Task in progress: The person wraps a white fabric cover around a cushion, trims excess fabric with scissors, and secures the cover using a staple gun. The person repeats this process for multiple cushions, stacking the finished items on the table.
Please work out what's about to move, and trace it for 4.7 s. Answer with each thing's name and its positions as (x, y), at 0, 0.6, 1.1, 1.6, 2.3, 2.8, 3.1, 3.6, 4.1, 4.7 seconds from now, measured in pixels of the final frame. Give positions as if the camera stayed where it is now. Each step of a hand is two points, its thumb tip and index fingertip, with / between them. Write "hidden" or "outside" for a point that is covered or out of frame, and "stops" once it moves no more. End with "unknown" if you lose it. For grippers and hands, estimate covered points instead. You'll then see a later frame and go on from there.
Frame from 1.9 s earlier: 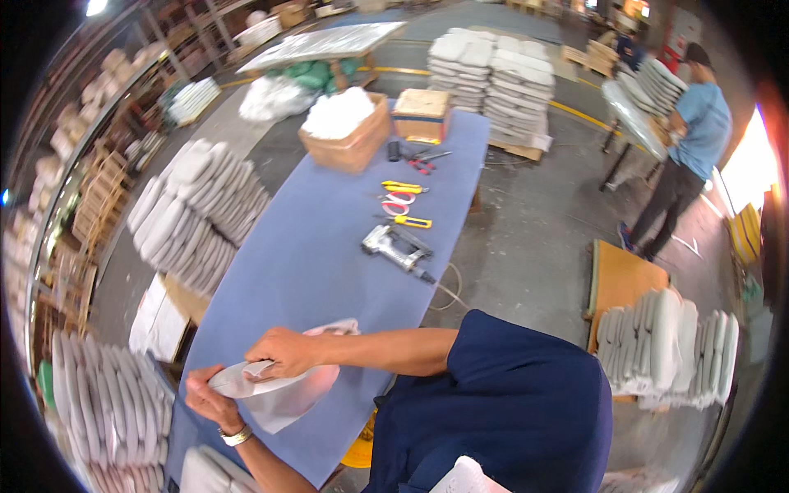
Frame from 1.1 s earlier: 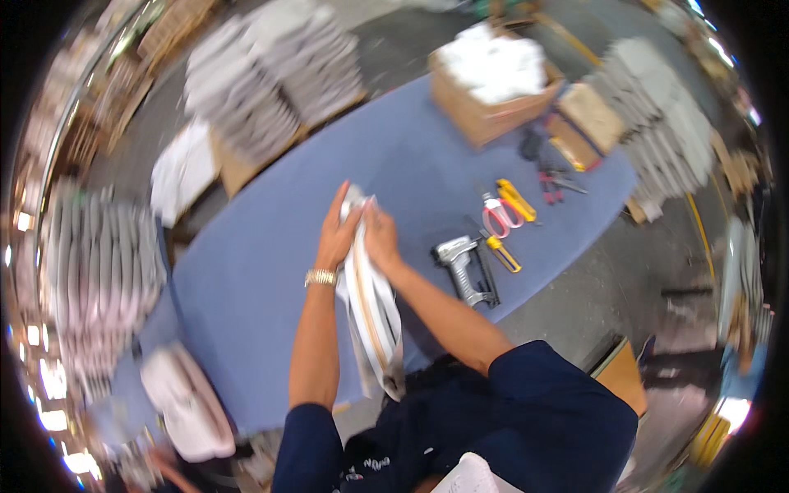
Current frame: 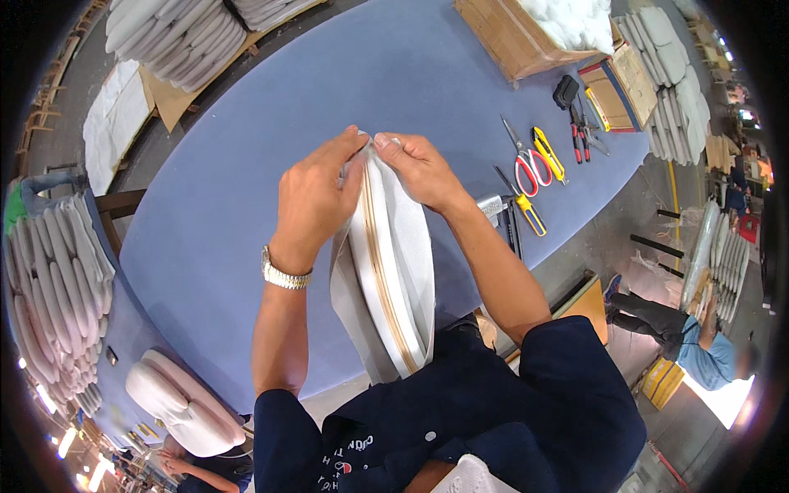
cushion with white fabric cover: (385, 271) (382, 266) (393, 251) (379, 253) (360, 259) (341, 262) (345, 269) (352, 262) (351, 250) (324, 240)
silver pneumatic staple gun: (498, 216) (498, 216) (498, 216) (498, 216) (498, 216) (487, 225) (501, 222) (468, 179) (430, 194) (436, 178)
left hand: (359, 157)/(361, 136) (357, 157)/(365, 147) (372, 177)/(378, 170) (328, 164)/(349, 160) (349, 168)/(353, 143) (320, 192)/(313, 153) (338, 194)/(327, 148) (345, 198)/(331, 147) (345, 195)/(329, 143) (342, 196)/(317, 140)
right hand: (378, 137)/(359, 157) (361, 155)/(363, 173) (373, 209)/(395, 216) (370, 218)/(389, 227) (339, 233)/(358, 237) (490, 235)/(500, 213) (495, 245)/(510, 215) (458, 208)/(454, 159) (386, 208)/(366, 150) (359, 206)/(339, 149)

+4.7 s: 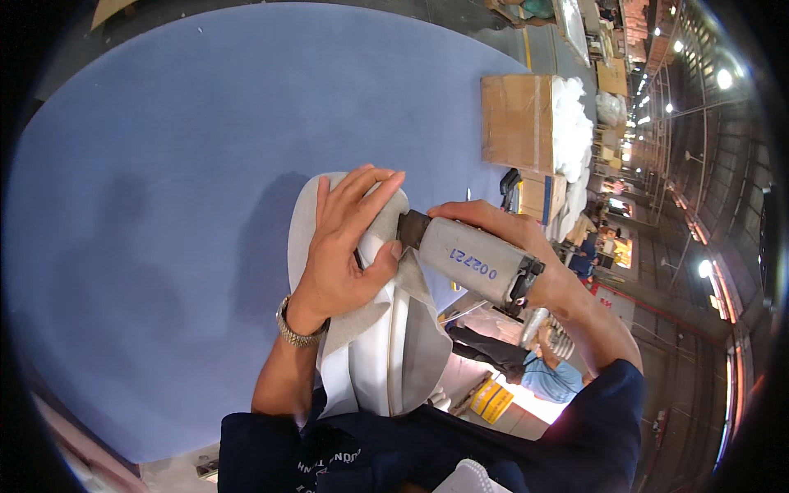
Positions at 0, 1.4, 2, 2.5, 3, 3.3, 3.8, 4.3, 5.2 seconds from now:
cushion with white fabric cover: (367, 302) (384, 343) (411, 484) (429, 474) (425, 445) (427, 461) (420, 463) (426, 443) (470, 455)
silver pneumatic staple gun: (471, 258) hidden (477, 336) stops
scissors with red and white handles: (464, 227) (464, 227) (464, 227) (464, 227) (464, 227) (464, 227) hidden hidden (449, 213)
left hand: (388, 251)/(400, 181) (378, 167)/(377, 168) outside outside outside/(359, 491) (478, 488)/outside (440, 485)/(417, 484) (457, 471)/(440, 473) (460, 489)/outside
right hand: (457, 288)/(438, 214) (429, 332)/(430, 287) (451, 453)/(450, 454) (480, 432)/(461, 420) (474, 389)/(447, 384) (472, 406)/(445, 394) (453, 466)/(440, 448) (485, 423)/(459, 411) (442, 228)/(451, 216)

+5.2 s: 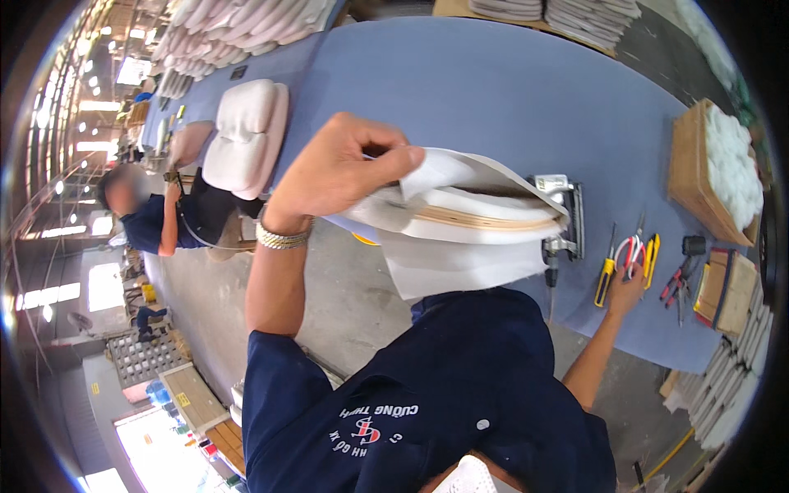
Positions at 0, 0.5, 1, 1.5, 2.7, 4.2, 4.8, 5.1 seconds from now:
cushion with white fabric cover: (456, 219) (465, 223) (476, 226) (478, 239) (481, 238) (451, 181) (461, 208) (460, 216)
scissors with red and white handles: (631, 250) (650, 237) (534, 273) (519, 274) (518, 267) (530, 241) (550, 252) (531, 256)
left hand: (415, 155)/(386, 177) (420, 156)/(396, 177) (431, 162)/(404, 184) (439, 183)/(416, 200) (449, 177)/(429, 194) (312, 74)/(356, 100) (411, 207)/(420, 121) (423, 223)/(428, 153)
right hand: (621, 267)/(633, 261) (642, 243)/(660, 226) (511, 321)/(507, 253) (494, 316)/(491, 253) (487, 305)/(498, 251) (503, 274)/(500, 237) (526, 286)/(510, 253) (510, 295)/(497, 260)

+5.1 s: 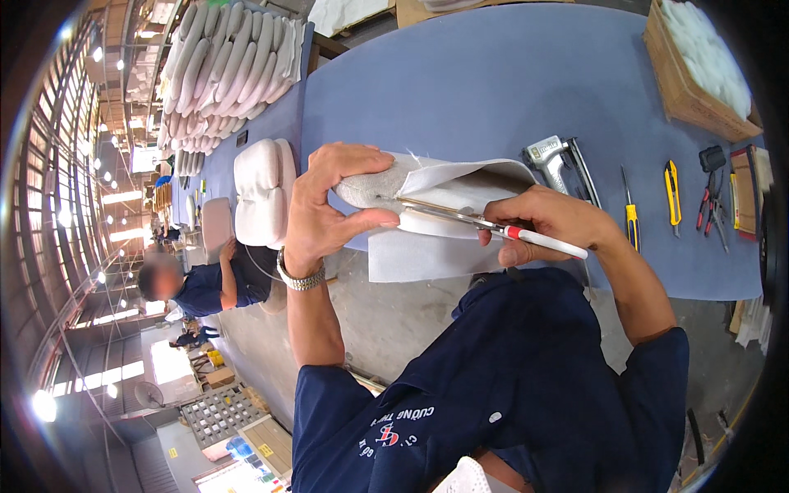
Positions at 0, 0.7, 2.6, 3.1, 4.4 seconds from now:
cushion with white fabric cover: (432, 212) (429, 216) (488, 154) (434, 136) (441, 178)
scissors with red and white handles: (499, 228) (489, 234) (626, 223) stops
left hand: (400, 228)/(383, 167) (397, 244)/(381, 180) (465, 63)/(468, 91) (553, 110)/(531, 98) (439, 219)/(416, 200)
right hand: (498, 272)/(491, 242) (482, 277)/(474, 246) (621, 170)/(626, 139) (497, 183)/(493, 180) (504, 270)/(509, 272)

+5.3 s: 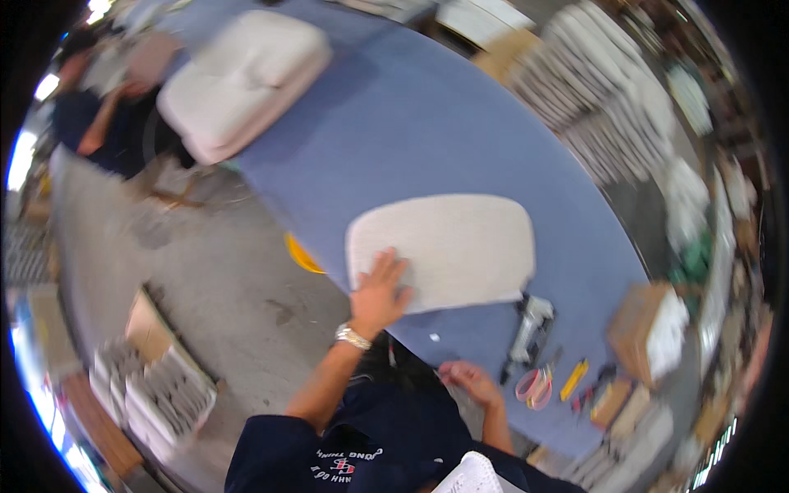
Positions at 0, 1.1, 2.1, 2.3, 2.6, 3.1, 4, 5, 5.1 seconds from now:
cushion with white fabric cover: (444, 250) (424, 326) (473, 358) (474, 353) (474, 348) (475, 346) (470, 341) (456, 346) (454, 344)
left hand: (405, 290)/(399, 258) (297, 325)/(301, 329) (490, 348)/(534, 315) (488, 343)/(529, 319) (485, 343)/(519, 329) (492, 346)/(520, 333) (500, 330)/(517, 311) (513, 333)/(528, 309) (509, 335)/(527, 309)
right hand: (455, 366)/(446, 365) (531, 319)/(533, 313) (516, 339)/(524, 336) (513, 340)/(518, 339) (510, 346)/(518, 345) (511, 347)/(497, 358) (513, 320)/(495, 330) (514, 336)/(492, 345) (515, 335)/(492, 346)

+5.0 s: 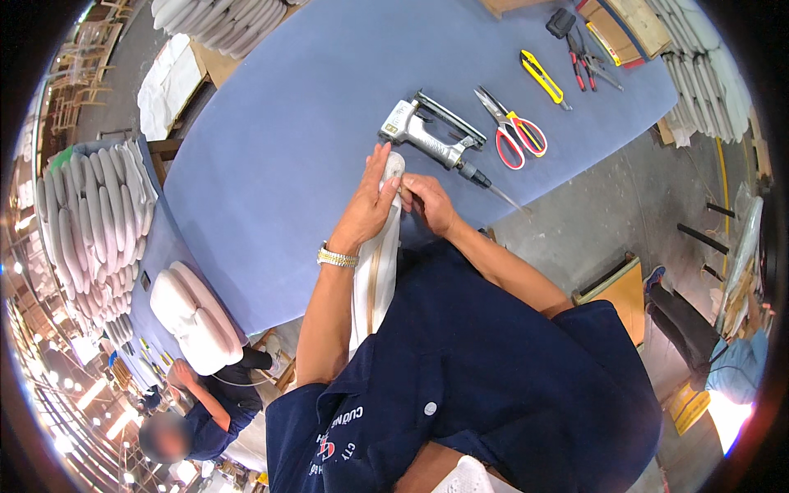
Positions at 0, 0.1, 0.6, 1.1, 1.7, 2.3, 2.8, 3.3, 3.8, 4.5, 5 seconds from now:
cushion with white fabric cover: (377, 253) (377, 252) (387, 241) (380, 239) (375, 234) (372, 234) (376, 236) (373, 234) (386, 247) (395, 230) (340, 149)
silver pneumatic staple gun: (430, 131) (430, 131) (428, 124) (450, 148) (439, 189) (437, 184) (444, 195) (447, 197) (474, 126) (488, 211) (488, 211)
left hand: (397, 179)/(386, 144) (399, 183)/(385, 145) (394, 188)/(369, 152) (400, 188)/(372, 153) (393, 198)/(374, 152) (393, 194)/(370, 149) (395, 195)/(376, 158) (400, 190)/(380, 157) (431, 189)/(392, 163) (357, 312)/(356, 301) (335, 243)/(347, 226)
right hand: (406, 175)/(409, 202) (410, 169)/(414, 199) (418, 145)/(424, 127) (436, 169)/(438, 138) (437, 212)/(423, 169) (434, 206)/(418, 167) (444, 216)/(426, 174) (437, 211)/(419, 173) (446, 132)/(452, 117) (403, 97)/(396, 87) (343, 219)/(328, 200)

